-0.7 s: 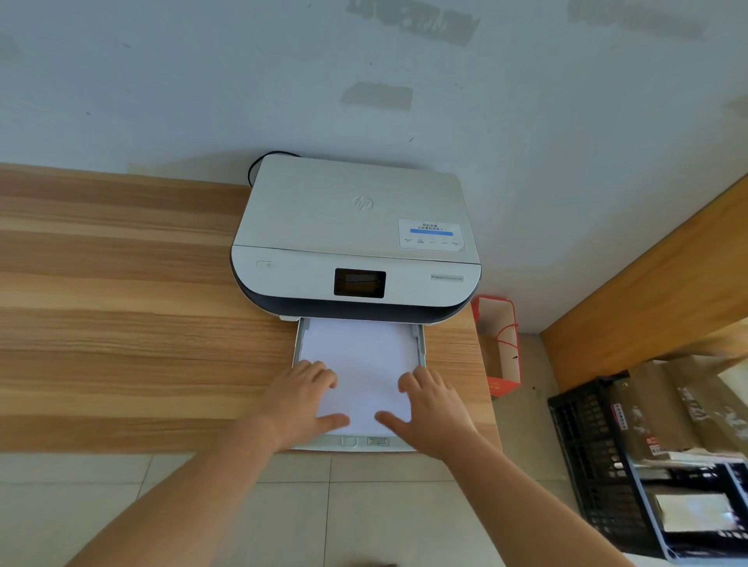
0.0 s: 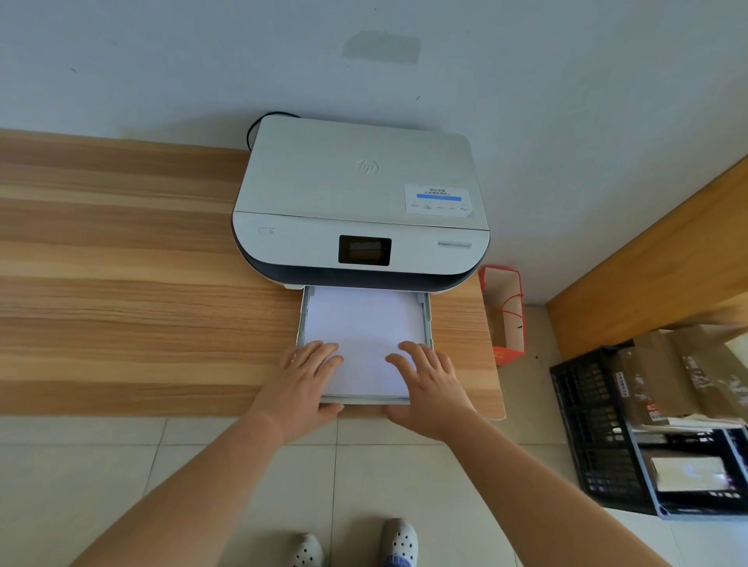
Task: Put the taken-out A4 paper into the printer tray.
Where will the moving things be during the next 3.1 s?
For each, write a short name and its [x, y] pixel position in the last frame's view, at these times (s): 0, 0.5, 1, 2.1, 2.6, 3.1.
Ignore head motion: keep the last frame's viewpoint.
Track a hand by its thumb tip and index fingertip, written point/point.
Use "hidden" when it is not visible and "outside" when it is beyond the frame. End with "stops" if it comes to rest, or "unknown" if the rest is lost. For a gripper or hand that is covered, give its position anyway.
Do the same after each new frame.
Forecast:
gray printer paper tray: [365, 348] [366, 332] [366, 315] [366, 293] [364, 290] hidden
white A4 paper stack: [365, 341] [366, 327] [366, 310] [366, 292] hidden hidden
left hand: [338, 413]/[335, 365] [340, 374]/[342, 324] [337, 341]/[337, 282] [329, 299]/[330, 265] [331, 291]/[330, 263] [350, 301]/[337, 263]
right hand: [383, 405]/[388, 356] [386, 372]/[397, 323] [387, 340]/[397, 289] [392, 299]/[401, 260] [394, 294]/[400, 263] [384, 308]/[398, 262]

